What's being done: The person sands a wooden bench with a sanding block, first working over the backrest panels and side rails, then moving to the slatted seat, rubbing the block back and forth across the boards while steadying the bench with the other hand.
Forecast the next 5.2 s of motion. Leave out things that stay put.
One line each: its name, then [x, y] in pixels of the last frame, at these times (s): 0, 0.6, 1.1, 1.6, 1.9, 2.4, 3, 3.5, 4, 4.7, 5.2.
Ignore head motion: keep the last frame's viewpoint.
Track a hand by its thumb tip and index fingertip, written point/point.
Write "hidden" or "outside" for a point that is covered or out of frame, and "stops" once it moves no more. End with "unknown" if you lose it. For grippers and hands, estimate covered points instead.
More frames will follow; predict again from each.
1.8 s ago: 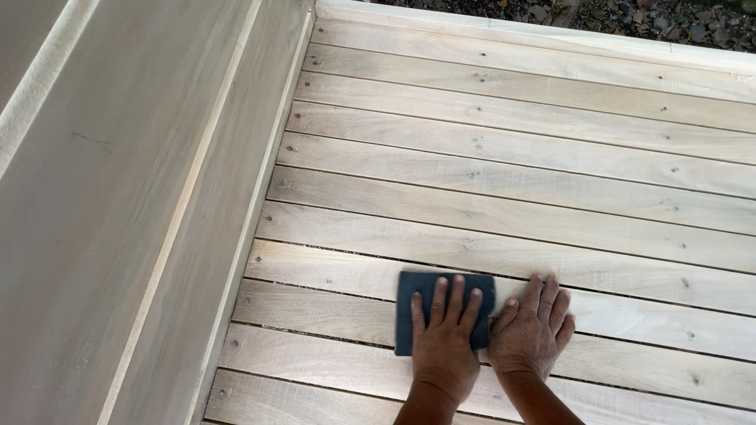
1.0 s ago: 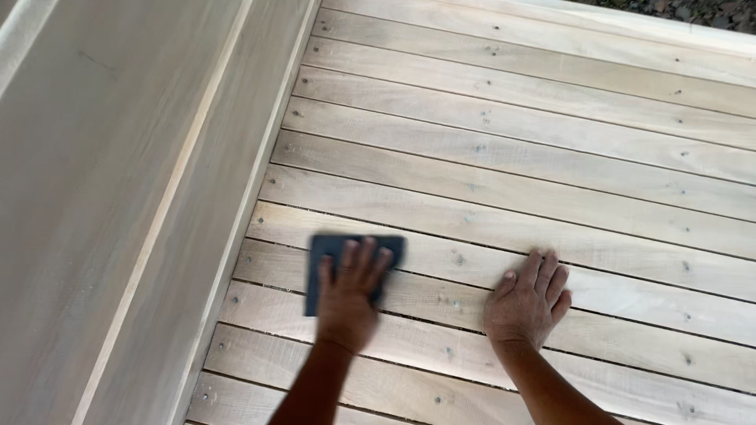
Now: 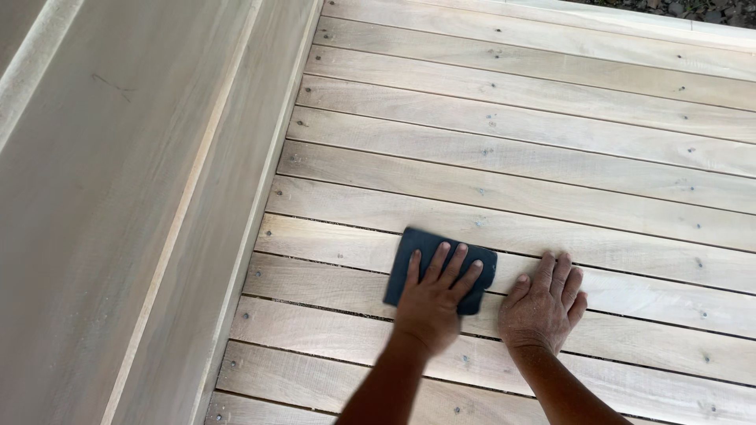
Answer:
dark gray sanding pad: [439, 273] [461, 240] [453, 237] [452, 228] [517, 236] [572, 256] [540, 286] [408, 261] [367, 268] [429, 255] [410, 259]
left hand: [442, 296]/[467, 251] [463, 267]/[486, 223] [471, 260]/[481, 211] [489, 245]/[473, 196] [521, 266]/[545, 222] [577, 281]/[595, 238] [554, 306]/[560, 255] [453, 263]/[430, 222] [424, 265]/[403, 226] [476, 271]/[460, 223] [457, 264]/[441, 219]
right hand: [523, 275]/[553, 253] [511, 280]/[543, 257] [514, 286]/[526, 248] [648, 268]/[672, 241] [639, 270]/[662, 243] [632, 268]/[656, 242] [635, 268]/[659, 242] [643, 265]/[666, 239] [646, 266]/[668, 239] [641, 267]/[665, 240] [633, 261]/[658, 236]

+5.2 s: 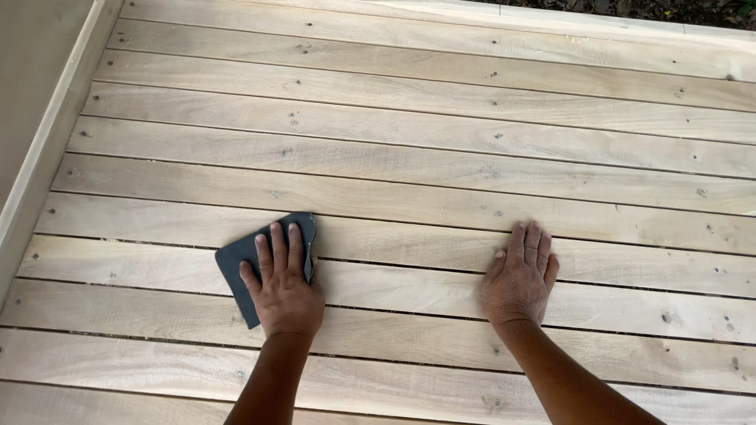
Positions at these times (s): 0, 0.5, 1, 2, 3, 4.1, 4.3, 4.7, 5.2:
dark gray sanding pad: [268, 267] [307, 268] [427, 258] [489, 292] [272, 284] [172, 313] [202, 309] [170, 312] [283, 322]
left hand: [324, 268]/[303, 223] [364, 274]/[348, 223] [444, 276]/[452, 228] [505, 313]/[509, 257] [323, 286]/[314, 240] [226, 305]/[209, 264] [245, 313]/[223, 264] [223, 311]/[196, 265] [301, 344]/[310, 293]
right hand: [501, 251]/[525, 223] [571, 256]/[588, 221] [590, 264]/[606, 235] [594, 260]/[610, 232] [607, 248]/[631, 224] [397, 262]/[416, 226] [402, 262]/[421, 225] [412, 261]/[431, 225] [419, 260]/[437, 224]

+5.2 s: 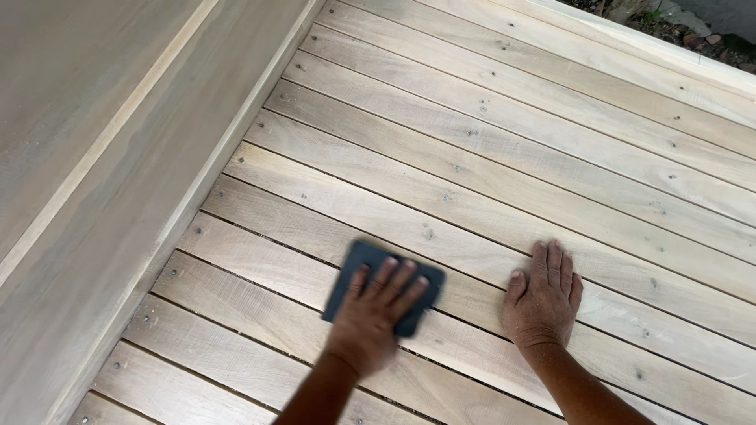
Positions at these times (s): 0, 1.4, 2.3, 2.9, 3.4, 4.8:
dark gray sanding pad: [383, 289] [306, 259] [342, 295] [313, 280] [243, 255] [381, 287]
left hand: [395, 315]/[415, 270] [342, 268]/[338, 224] [366, 318]/[370, 270] [352, 293]/[342, 247] [304, 258]/[288, 214] [422, 312]/[411, 261]
right hand: [519, 273]/[545, 243] [517, 272]/[544, 242] [518, 269]/[545, 241] [520, 269]/[546, 241] [518, 270]/[543, 241] [559, 290]/[566, 257]

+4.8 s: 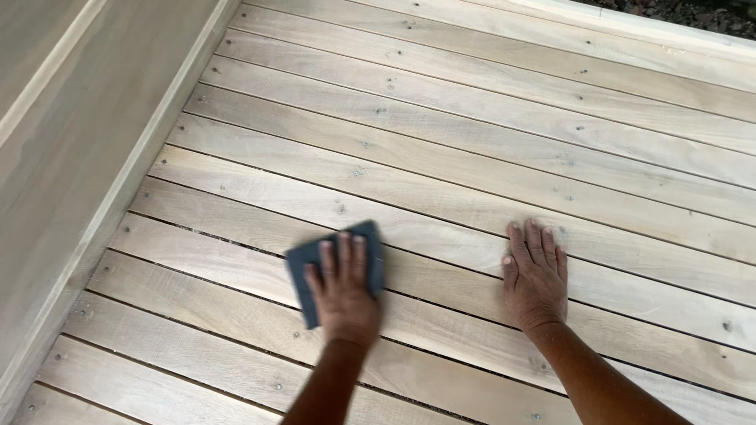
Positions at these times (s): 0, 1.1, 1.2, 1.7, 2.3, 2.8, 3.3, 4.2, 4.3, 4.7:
dark gray sanding pad: [334, 273] [376, 277] [419, 292] [350, 288] [294, 293] [296, 303] [289, 314] [222, 295] [309, 323] [168, 280]
left hand: [377, 293]/[362, 245] [422, 294]/[412, 246] [455, 312]/[445, 260] [395, 300]/[381, 250] [347, 297]/[335, 253] [327, 314]/[327, 268] [311, 338]/[321, 292] [270, 305]/[257, 259] [316, 340]/[325, 291] [226, 275]/[205, 238]
right hand: [510, 257]/[514, 224] [581, 290]/[581, 261] [582, 290]/[579, 261] [594, 291]/[590, 258] [616, 289]/[621, 259] [528, 288]/[542, 258] [432, 289]/[443, 256] [446, 285]/[456, 254] stops

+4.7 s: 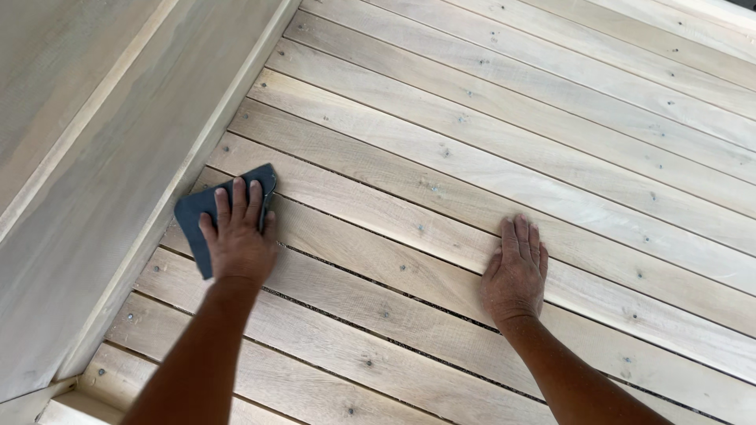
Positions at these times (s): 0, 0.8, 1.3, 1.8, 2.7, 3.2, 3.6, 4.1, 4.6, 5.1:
dark gray sanding pad: [227, 218] [459, 311] [410, 290] [413, 292] [415, 324] [403, 324] [298, 273] [255, 260] [286, 263] [292, 266]
left hand: [283, 220]/[265, 181] [478, 336]/[485, 284] [452, 308]/[450, 256] [449, 313]/[453, 265] [425, 363]/[454, 321] [433, 348]/[424, 289] [357, 281]/[320, 240] [307, 270]/[291, 233] [307, 297]/[312, 248] [289, 307]/[305, 258]
right hand: [501, 248]/[510, 219] [607, 307]/[603, 285] [599, 299]/[575, 278] [592, 300]/[568, 277] [577, 307]/[584, 280] [482, 304]/[520, 281] stops

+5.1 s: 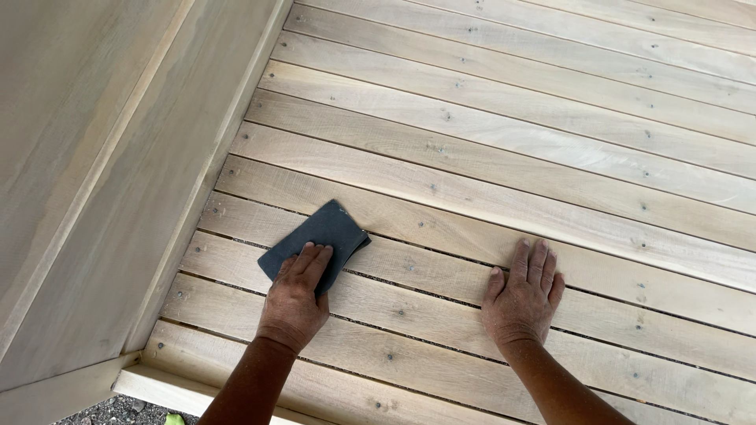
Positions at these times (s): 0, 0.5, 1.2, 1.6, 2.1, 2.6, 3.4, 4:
dark gray sanding pad: [313, 249] [300, 244] [253, 261] [298, 269] [405, 324] [322, 330] [260, 302] [305, 268]
left hand: [315, 287]/[324, 240] [335, 260]/[326, 220] [306, 253]/[283, 221] [334, 282]/[331, 245] [425, 345]/[434, 303] [356, 320]/[326, 285] [306, 292]/[285, 261] [342, 279]/[338, 237]
right hand: [498, 269]/[529, 241] [497, 271]/[529, 243] [502, 272]/[533, 245] [505, 272]/[535, 244] [507, 272]/[537, 243] [506, 269]/[537, 241] [512, 264]/[540, 236] [445, 265]/[456, 233]

